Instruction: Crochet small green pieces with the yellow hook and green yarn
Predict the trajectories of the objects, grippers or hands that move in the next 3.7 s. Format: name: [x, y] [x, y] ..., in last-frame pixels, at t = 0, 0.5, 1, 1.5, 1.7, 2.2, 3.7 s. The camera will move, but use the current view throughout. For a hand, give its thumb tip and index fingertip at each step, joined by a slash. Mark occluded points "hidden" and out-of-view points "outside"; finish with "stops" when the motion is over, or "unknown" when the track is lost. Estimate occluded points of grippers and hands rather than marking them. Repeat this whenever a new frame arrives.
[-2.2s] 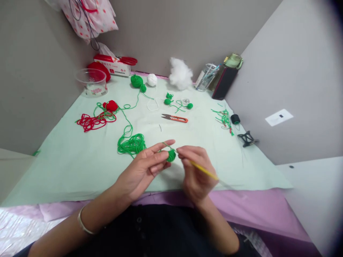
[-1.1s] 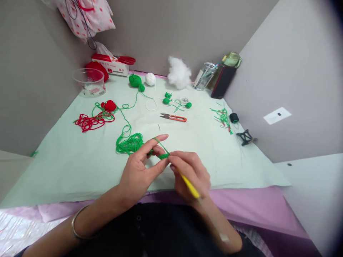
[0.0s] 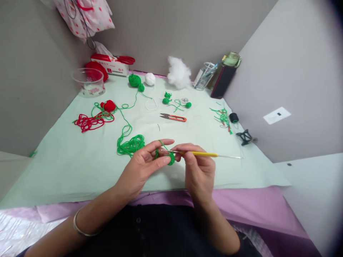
yellow-handled crochet hook: [204, 154] [210, 162] [213, 165] [209, 154] [204, 157] [184, 179] [204, 163]
small green crochet piece with working yarn: [170, 158] [163, 155] [166, 154] [166, 155] [169, 156] [165, 152] [171, 154]
left hand: [173, 156]/[175, 142] [169, 156]/[170, 145] [169, 150]/[170, 138] [169, 151]/[170, 138] [172, 153]/[175, 140] [173, 150]/[173, 138] [178, 150]/[173, 132]
right hand: [186, 150]/[178, 149] [188, 157]/[178, 154] [189, 158]/[180, 153] [193, 151]/[184, 150] [185, 152]/[177, 149] [173, 157]/[166, 152] [181, 153]/[175, 147]

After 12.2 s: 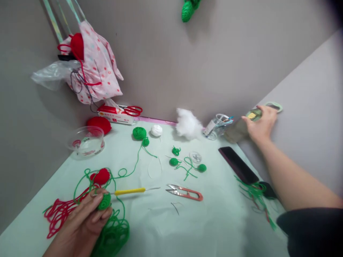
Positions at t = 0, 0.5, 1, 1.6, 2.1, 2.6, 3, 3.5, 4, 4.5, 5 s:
yellow-handled crochet hook: [130, 191] [141, 207] hidden hidden hidden hidden hidden hidden hidden hidden hidden
small green crochet piece with working yarn: [104, 201] [111, 216] outside hidden outside outside hidden outside hidden hidden hidden
left hand: [104, 201]/[99, 193] [112, 206]/[105, 205] outside unknown
right hand: [243, 115]/[253, 108] [249, 122]/[250, 119] unknown

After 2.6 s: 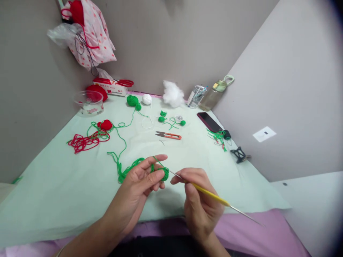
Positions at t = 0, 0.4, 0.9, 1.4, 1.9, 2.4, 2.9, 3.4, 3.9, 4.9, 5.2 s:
yellow-handled crochet hook: [210, 194] [204, 181] [211, 182] [198, 209] [189, 210] [203, 170] [197, 206] [203, 184] [203, 180] [184, 218] [212, 180]
small green crochet piece with working yarn: [164, 174] [166, 177] [161, 176] [168, 181] [166, 179] [169, 178] [164, 177] [169, 179] stops
left hand: [167, 167]/[166, 156] [171, 170]/[170, 160] [168, 174]/[165, 160] [174, 175]/[169, 157] [174, 173]/[173, 158] [173, 174]/[174, 158] [173, 177]/[169, 157] [175, 176]/[173, 157] [174, 176]/[175, 161] [176, 180]/[173, 159] [174, 175]/[173, 157]
right hand: [187, 184]/[181, 177] [186, 176]/[180, 172] [189, 179]/[180, 178] [179, 185]/[170, 179] [176, 181]/[169, 174] [190, 169]/[181, 170] [175, 187]/[167, 180] [181, 177]/[173, 174] [188, 174]/[181, 173] [173, 187]/[166, 181] [192, 176]/[184, 176]

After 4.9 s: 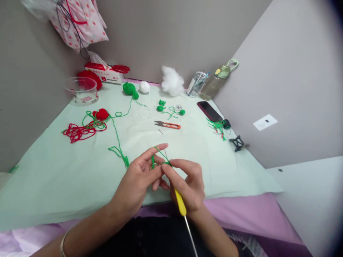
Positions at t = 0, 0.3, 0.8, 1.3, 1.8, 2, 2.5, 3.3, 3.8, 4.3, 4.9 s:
yellow-handled crochet hook: [180, 201] [209, 165] [214, 166] [204, 155] [204, 191] [189, 204] [200, 182] [203, 156] [211, 179] [214, 167] [201, 155]
small green crochet piece with working yarn: [165, 165] [167, 165] [163, 162] [169, 167] [165, 166] [166, 168] [170, 169] [168, 166] [163, 165] [166, 165] [166, 172]
left hand: [173, 166]/[170, 147] [171, 161]/[170, 144] [171, 158]/[172, 148] [172, 161]/[173, 149] [175, 170]/[170, 147] [173, 163]/[172, 149] [175, 165]/[172, 146] [172, 164]/[171, 148] [168, 166]/[171, 154] [170, 160]/[171, 147] [173, 168]/[176, 150]
right hand: [171, 173]/[163, 167] [190, 162]/[181, 162] [190, 162]/[182, 159] [193, 155]/[183, 159] [178, 176]/[170, 170] [174, 174]/[167, 167] [176, 168]/[170, 163] [190, 156]/[182, 159] [183, 173]/[175, 168] [191, 163]/[183, 162] [193, 155]/[185, 161]

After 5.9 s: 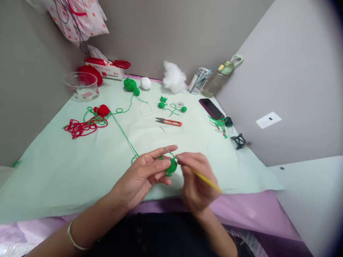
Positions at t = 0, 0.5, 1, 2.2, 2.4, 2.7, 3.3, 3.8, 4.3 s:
yellow-handled crochet hook: [205, 180] [202, 153] [209, 155] [197, 189] [210, 161] [184, 190] [202, 154] [205, 180] [200, 167]
small green crochet piece with working yarn: [171, 166] [170, 163] [166, 164] [168, 169] [167, 164] [163, 160] [167, 163] [162, 161] [167, 162]
left hand: [175, 157]/[176, 145] [173, 163]/[174, 146] [169, 161]/[172, 147] [173, 158]/[174, 144] [173, 160]/[173, 143] [172, 157]/[171, 142] [169, 158]/[171, 145] [170, 162]/[169, 143] [173, 160]/[171, 141]
right hand: [185, 161]/[180, 157] [191, 151]/[184, 153] [195, 155]/[185, 157] [179, 168]/[171, 163] [190, 158]/[181, 158] [171, 167]/[165, 160] [189, 153]/[180, 155] [178, 170]/[170, 164] [180, 160]/[172, 158]

